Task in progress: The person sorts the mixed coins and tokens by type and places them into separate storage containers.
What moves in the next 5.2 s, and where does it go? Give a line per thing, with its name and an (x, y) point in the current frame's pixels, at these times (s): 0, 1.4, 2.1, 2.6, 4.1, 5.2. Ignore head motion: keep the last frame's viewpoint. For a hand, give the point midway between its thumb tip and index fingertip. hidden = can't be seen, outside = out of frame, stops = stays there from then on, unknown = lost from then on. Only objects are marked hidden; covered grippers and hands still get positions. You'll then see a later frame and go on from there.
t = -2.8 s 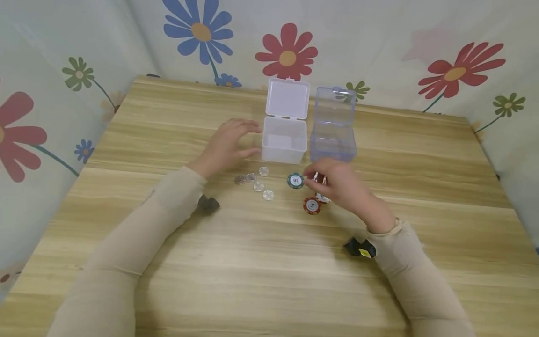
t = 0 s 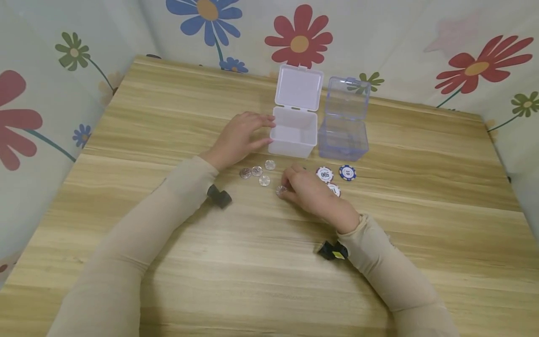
silver coin: (280, 191) (295, 140) (284, 136) (286, 136) hidden hidden
right hand: (276, 189) (292, 140) (280, 133) (281, 138) (280, 134) (266, 175)

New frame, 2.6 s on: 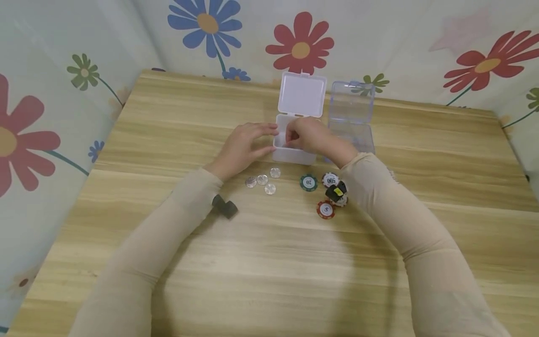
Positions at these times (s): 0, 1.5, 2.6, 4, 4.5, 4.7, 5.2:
right hand: (283, 145) (282, 142) (269, 183) (264, 186) (263, 190) (263, 190) (267, 183)

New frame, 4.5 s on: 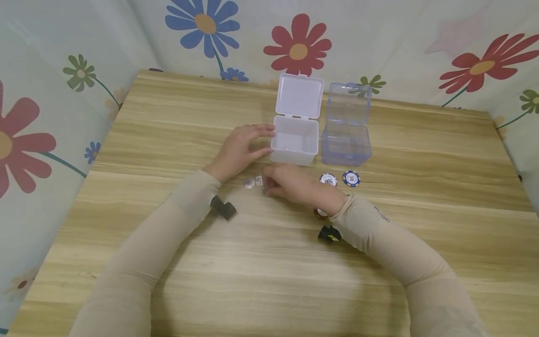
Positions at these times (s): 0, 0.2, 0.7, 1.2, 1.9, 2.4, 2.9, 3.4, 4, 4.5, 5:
silver coin: (266, 191) (267, 192) (269, 183) (274, 168) (284, 148) (289, 140) (290, 142) (290, 146) hidden hidden hidden
right hand: (261, 190) (261, 191) (266, 183) (272, 170) (280, 147) (284, 138) stops

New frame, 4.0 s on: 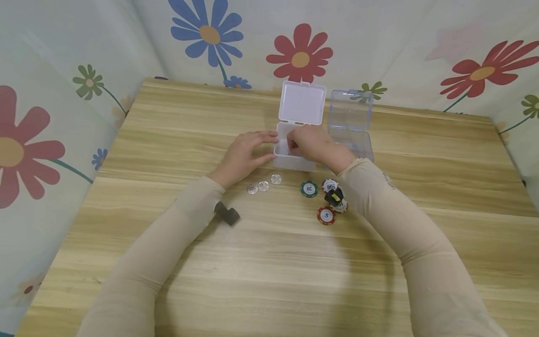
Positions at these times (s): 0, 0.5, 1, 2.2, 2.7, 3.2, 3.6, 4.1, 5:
right hand: (287, 151) (287, 150) (288, 147) (286, 149) (279, 158) (272, 173) (268, 181) (262, 184) (259, 185)

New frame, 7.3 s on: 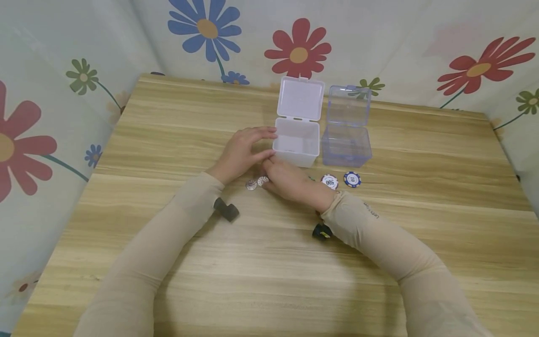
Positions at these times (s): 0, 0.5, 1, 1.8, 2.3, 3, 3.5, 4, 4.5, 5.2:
silver coin: (263, 181) (263, 182) (262, 183) (273, 162) (285, 143) (292, 147) hidden hidden hidden hidden
right hand: (258, 178) (256, 180) (257, 181) (271, 162) (280, 142) (287, 146) stops

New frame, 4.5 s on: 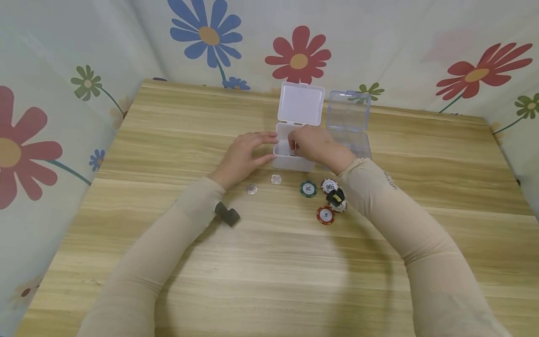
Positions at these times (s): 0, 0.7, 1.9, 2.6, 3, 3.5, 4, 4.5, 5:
right hand: (288, 151) (288, 150) (279, 158) (267, 182) (253, 186) (246, 185) stops

